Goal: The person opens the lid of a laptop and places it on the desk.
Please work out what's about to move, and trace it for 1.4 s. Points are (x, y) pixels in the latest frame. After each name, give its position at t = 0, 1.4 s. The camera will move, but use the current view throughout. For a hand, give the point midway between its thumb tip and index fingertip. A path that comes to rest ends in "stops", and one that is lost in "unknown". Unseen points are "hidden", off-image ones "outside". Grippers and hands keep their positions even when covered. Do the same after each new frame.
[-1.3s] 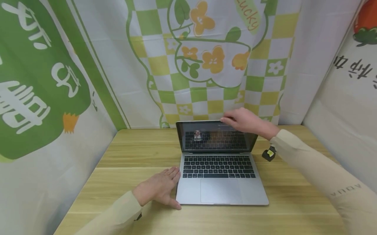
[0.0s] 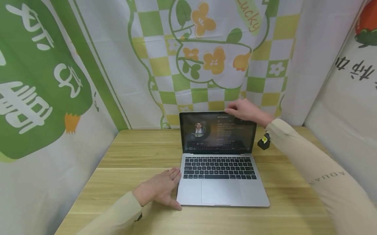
right hand: (222, 113) (235, 108)

